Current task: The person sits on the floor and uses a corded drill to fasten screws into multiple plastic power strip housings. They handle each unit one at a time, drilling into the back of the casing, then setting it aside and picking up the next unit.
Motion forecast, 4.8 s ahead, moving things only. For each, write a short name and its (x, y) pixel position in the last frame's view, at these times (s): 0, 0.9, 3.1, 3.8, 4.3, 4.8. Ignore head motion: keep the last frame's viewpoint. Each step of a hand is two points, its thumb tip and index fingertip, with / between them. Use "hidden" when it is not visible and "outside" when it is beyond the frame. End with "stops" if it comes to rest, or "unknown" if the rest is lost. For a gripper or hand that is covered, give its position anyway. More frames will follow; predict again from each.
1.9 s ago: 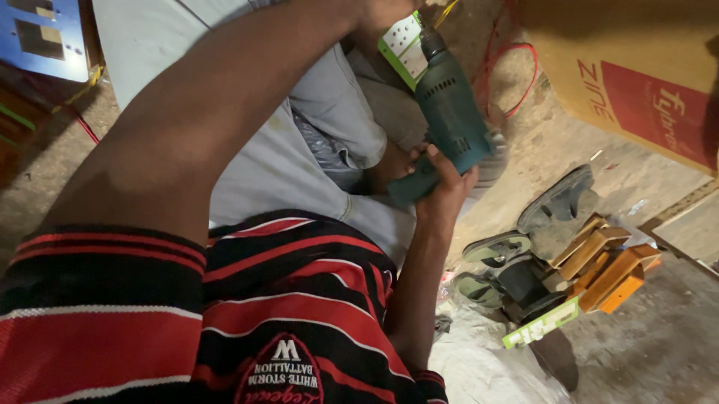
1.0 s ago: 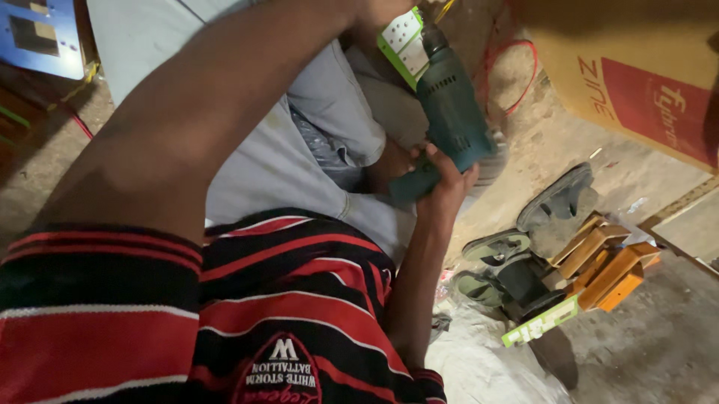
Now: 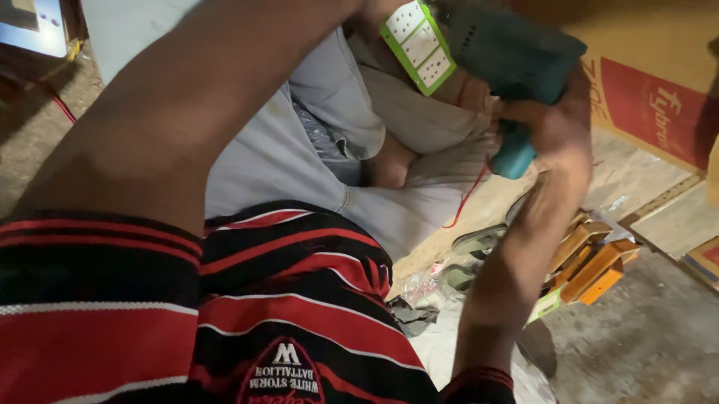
teal corded drill: (515, 62) (515, 59) (418, 179) (454, 206) (457, 204) (457, 196)
lime green power strip: (418, 45) (414, 67) (419, 29) (391, 54) (397, 43) (394, 42)
left hand: (397, 67)/(403, 39) (394, 51)/(411, 23) outside (369, 55)/(362, 44) (372, 39)/(355, 13) (369, 49)/(352, 27)
right hand: (505, 108)/(529, 58) (502, 104)/(515, 43) (414, 212)/(395, 196) (443, 238)/(433, 217) (446, 236)/(434, 215) (445, 233)/(435, 211)

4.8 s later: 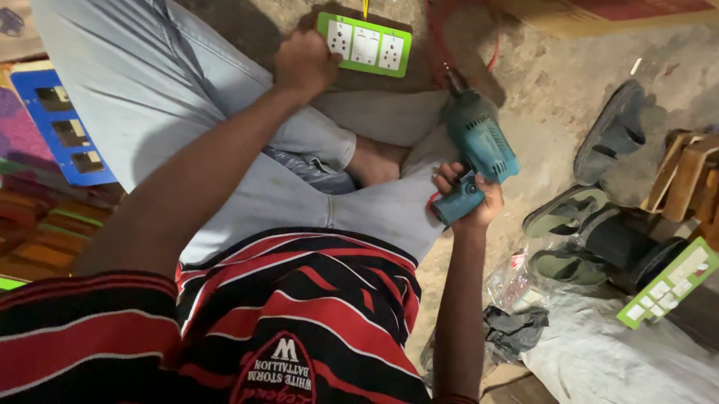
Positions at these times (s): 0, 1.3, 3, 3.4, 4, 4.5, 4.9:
teal corded drill: (479, 140) (477, 136) (373, 135) (368, 135) (366, 131) stops
lime green power strip: (364, 45) (360, 29) (350, 48) (350, 48) (350, 47) (352, 48) (356, 51)
right hand: (483, 181)/(465, 165) (479, 176)/(461, 162) (365, 175)/(381, 148) (362, 174)/(376, 147) (360, 172)/(374, 147) (355, 168)/(373, 143) (359, 168)/(378, 142)

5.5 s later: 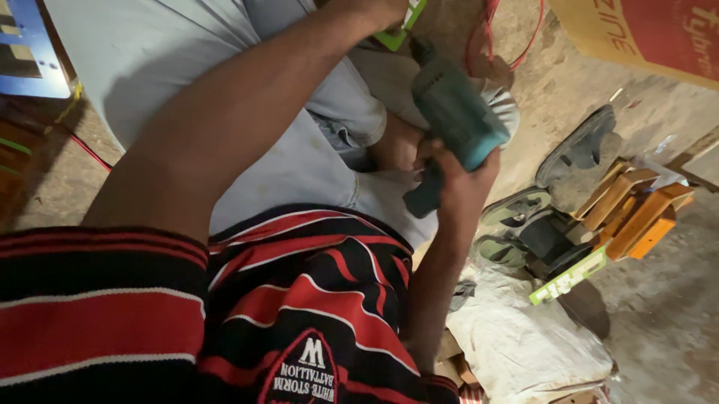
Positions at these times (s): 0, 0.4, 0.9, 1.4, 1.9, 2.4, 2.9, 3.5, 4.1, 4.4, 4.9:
teal corded drill: (454, 116) (455, 101) (454, 175) (449, 160) (473, 148) (476, 136) (474, 131) (476, 126) (476, 128) (477, 129) (465, 124)
lime green power strip: (407, 13) (414, 15) outside outside outside outside outside outside outside stops
left hand: (407, 21)/(389, 10) (413, 24)/(385, 17) (382, 52)/(359, 20) (384, 6)/outside (422, 28)/(410, 7) (425, 20)/(421, 5) (432, 19)/(427, 2) (432, 19)/(427, 1) (437, 16)/outside (429, 9)/outside (431, 12)/outside
right hand: (438, 144)/(462, 128) (440, 134)/(467, 117) (454, 197)/(436, 187) (446, 189)/(439, 172) (454, 175)/(463, 158) (460, 163)/(471, 144) (459, 158)/(470, 142) (459, 158)/(470, 141) (462, 156)/(473, 141) (462, 155)/(478, 140) (444, 152)/(470, 138)

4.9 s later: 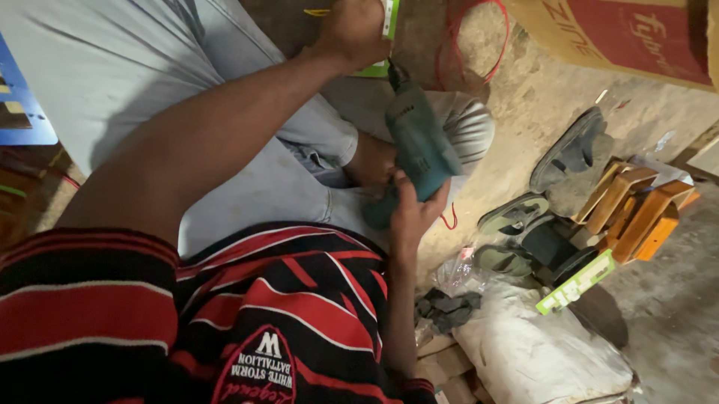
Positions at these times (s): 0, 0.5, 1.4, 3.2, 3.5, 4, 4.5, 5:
teal corded drill: (420, 144) (391, 133) (436, 108) (443, 78) (446, 77) (446, 94) (471, 85) (470, 165)
lime green power strip: (382, 22) (381, 22) (376, 44) hidden (384, 32) (387, 21) (382, 41) (386, 29)
left hand: (385, 44)/(375, 25) (378, 57)/(374, 32) (373, 37)/(374, 29) unknown
right hand: (402, 172)/(427, 156) (370, 178)/(405, 156) (429, 146)/(450, 112) (467, 115)/(472, 66) (477, 107)/(468, 51) (475, 137)/(480, 69) (481, 123)/(482, 95) (471, 202)/(454, 185)

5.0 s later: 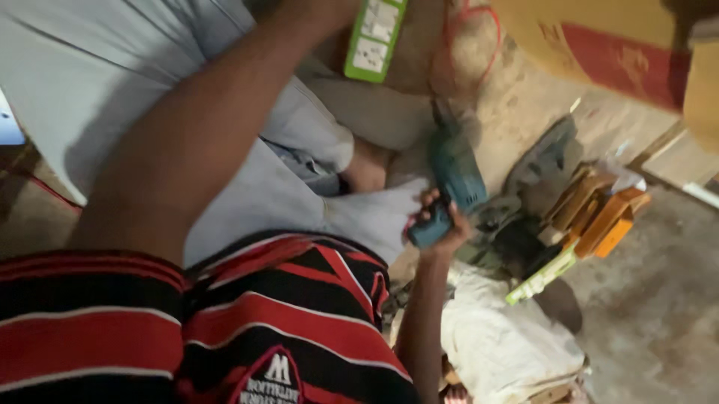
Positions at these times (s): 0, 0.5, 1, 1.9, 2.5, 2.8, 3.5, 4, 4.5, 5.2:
teal corded drill: (455, 174) (414, 186) (430, 169) (439, 159) (450, 166) (445, 166) (432, 163) (429, 154) (430, 151) (442, 126)
lime green power strip: (376, 34) (376, 18) outside hidden hidden hidden hidden hidden hidden hidden
orange power strip: hidden outside outside outside (353, 25) (356, 33) (360, 45) stops
left hand: (343, 46)/(343, 29) (357, 33)/outside outside outside (335, 26)/outside (338, 66)/(356, 5) (439, 139)/(423, 118) (434, 136)/(412, 109) (435, 131)/(418, 113) (419, 107)/(422, 120)
right hand: (455, 211)/(439, 193) (417, 209)/(407, 194) (430, 194)/(419, 177) (438, 188)/(423, 171) (449, 195)/(434, 173) (441, 197)/(439, 177) (421, 187)/(433, 168) (419, 185)/(432, 167) (419, 180)/(430, 163) (436, 155)/(442, 141)

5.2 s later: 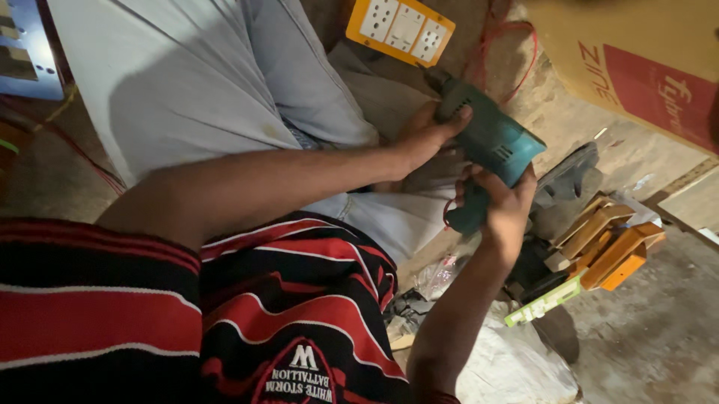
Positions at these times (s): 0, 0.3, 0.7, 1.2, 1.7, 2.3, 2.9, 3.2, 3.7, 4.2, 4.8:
teal corded drill: (489, 137) (485, 130) (483, 131) (496, 129) (496, 102) (496, 95) (499, 86) (500, 85) (502, 83) (503, 91) (490, 123)
left hand: (467, 111)/(462, 125) (462, 101)/(465, 114) (460, 102)/(463, 117) (484, 101)/(481, 87) (488, 71)/(484, 71) (487, 68)/(472, 65) (487, 54)/(488, 63) (484, 54)/(488, 70) (485, 53)/(486, 74) (480, 61)/(486, 75) (493, 95)/(474, 53)
right hand: (478, 169)/(486, 153) (471, 163)/(489, 145) (468, 163)/(486, 142) (477, 166)/(493, 148) (475, 135)/(486, 122) (474, 129)/(482, 120) (483, 125)/(490, 113) (481, 123)/(495, 107) (482, 121)/(501, 106) (478, 123)/(499, 109) (464, 160)/(474, 133)

